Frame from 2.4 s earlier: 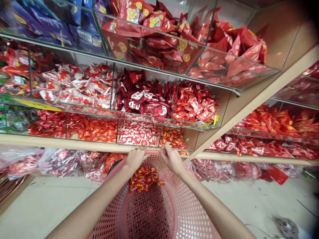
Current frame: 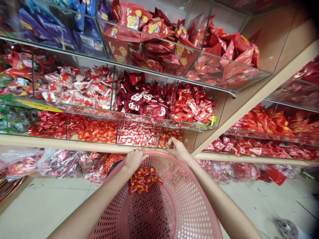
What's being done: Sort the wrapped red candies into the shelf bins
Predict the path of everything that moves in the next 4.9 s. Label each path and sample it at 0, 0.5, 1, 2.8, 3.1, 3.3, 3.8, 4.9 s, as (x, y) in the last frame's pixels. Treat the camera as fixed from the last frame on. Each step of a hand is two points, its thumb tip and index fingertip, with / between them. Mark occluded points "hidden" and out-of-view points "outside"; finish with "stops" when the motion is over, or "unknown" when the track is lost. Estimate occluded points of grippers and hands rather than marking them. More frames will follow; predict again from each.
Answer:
small red and yellow candy: (167, 146) (155, 174) (157, 174) (160, 176) stops
right hand: (167, 149)/(168, 146) (158, 180)/(156, 175) (159, 173)/(158, 172) (163, 177)/(160, 174) (162, 174)/(160, 170) (167, 151)/(165, 152) (161, 145)/(163, 144) (160, 140)/(164, 142)

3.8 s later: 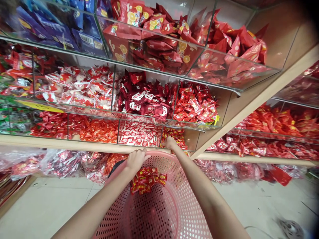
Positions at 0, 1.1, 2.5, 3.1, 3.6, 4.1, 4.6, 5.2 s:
small red and yellow candy: hidden (164, 141) (157, 160) stops
left hand: (149, 156)/(144, 153) (150, 155)/(144, 152) (160, 163)/(157, 165) (158, 161)/(157, 163) (160, 160)/(160, 158) (160, 159)/(158, 160) (159, 159)/(158, 161) (156, 156)/(157, 157)
right hand: (163, 145)/(164, 145) (162, 140)/(166, 142) (160, 167)/(160, 166) (162, 160)/(160, 162) (162, 160)/(160, 156) (161, 162)/(160, 162) (161, 160)/(159, 162) (163, 159)/(161, 163)

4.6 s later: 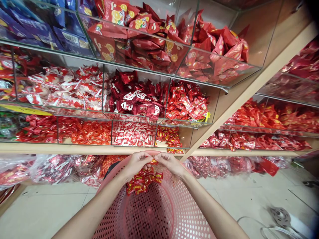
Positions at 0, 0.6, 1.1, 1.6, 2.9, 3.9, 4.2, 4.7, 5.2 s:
small red and yellow candy: (154, 160) (153, 158) (151, 157) (152, 158) (154, 169) stops
left hand: (154, 158)/(153, 160) (150, 155)/(152, 156) (153, 159)/(151, 156) (154, 160)/(153, 160) (142, 157)/(141, 154) (142, 157)/(141, 154) (141, 157)/(141, 153) (141, 156)/(140, 153) (140, 157)/(139, 154)
right hand: (155, 159)/(154, 161) (158, 158)/(155, 162) (156, 159)/(153, 158) (154, 163)/(153, 160) (155, 171)/(155, 168) (153, 171)/(151, 166) (154, 170)/(153, 166) (157, 142)/(159, 144) (155, 144)/(158, 144)

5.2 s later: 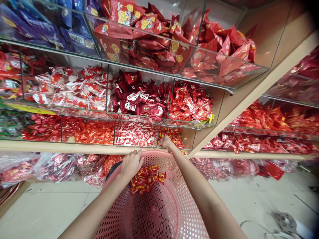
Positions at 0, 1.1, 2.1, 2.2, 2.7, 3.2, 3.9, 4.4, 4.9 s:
pink perforated plastic basket: (154, 202) (155, 205) (155, 204) (155, 204) (154, 204) (155, 204) (155, 203) (153, 194) (152, 193)
right hand: (157, 145)/(160, 144) (161, 180)/(163, 177) (160, 177)/(160, 175) (161, 176)/(161, 174) (161, 176)/(161, 172) unknown

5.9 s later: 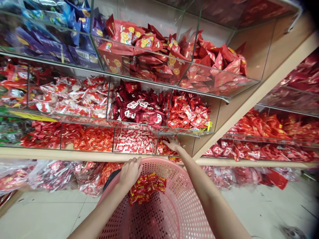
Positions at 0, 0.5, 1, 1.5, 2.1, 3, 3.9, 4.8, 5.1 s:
pink perforated plastic basket: (153, 207) (154, 208) (154, 210) (155, 215) (154, 216) (154, 216) (156, 214) (155, 216) (155, 217)
small red and yellow candy: hidden hidden (163, 148) (157, 175) (155, 199) (157, 200) (157, 198) (157, 198) hidden
small red and yellow candy: hidden hidden hidden hidden hidden hidden (168, 150) (158, 169) (159, 185)
right hand: (164, 140)/(167, 137) (164, 143)/(163, 146) (160, 150)/(162, 148) (159, 177)/(158, 176) (160, 201)/(160, 201) (161, 220)/(161, 215) (168, 151)/(168, 154) (161, 170)/(162, 168) (157, 189)/(160, 186)

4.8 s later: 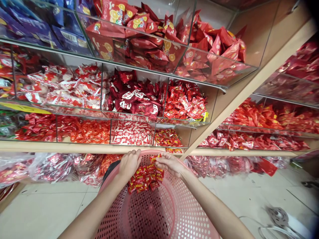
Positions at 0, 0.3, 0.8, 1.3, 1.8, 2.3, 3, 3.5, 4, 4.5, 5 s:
small red and yellow candy: (155, 159) (156, 174) (156, 182) (157, 180) hidden hidden hidden hidden hidden hidden hidden
small red and yellow candy: hidden hidden hidden hidden (164, 139) (165, 136) (157, 162) (151, 172) (149, 175) (149, 174) hidden
right hand: (158, 159)/(158, 158) (154, 177)/(157, 174) (153, 185)/(158, 180) (156, 182)/(158, 180) (164, 139)/(164, 141) (165, 136)/(165, 138) (157, 162)/(159, 162) (149, 175)/(153, 171) (148, 175)/(153, 174) (148, 171)/(155, 173) (169, 139)/(168, 138)

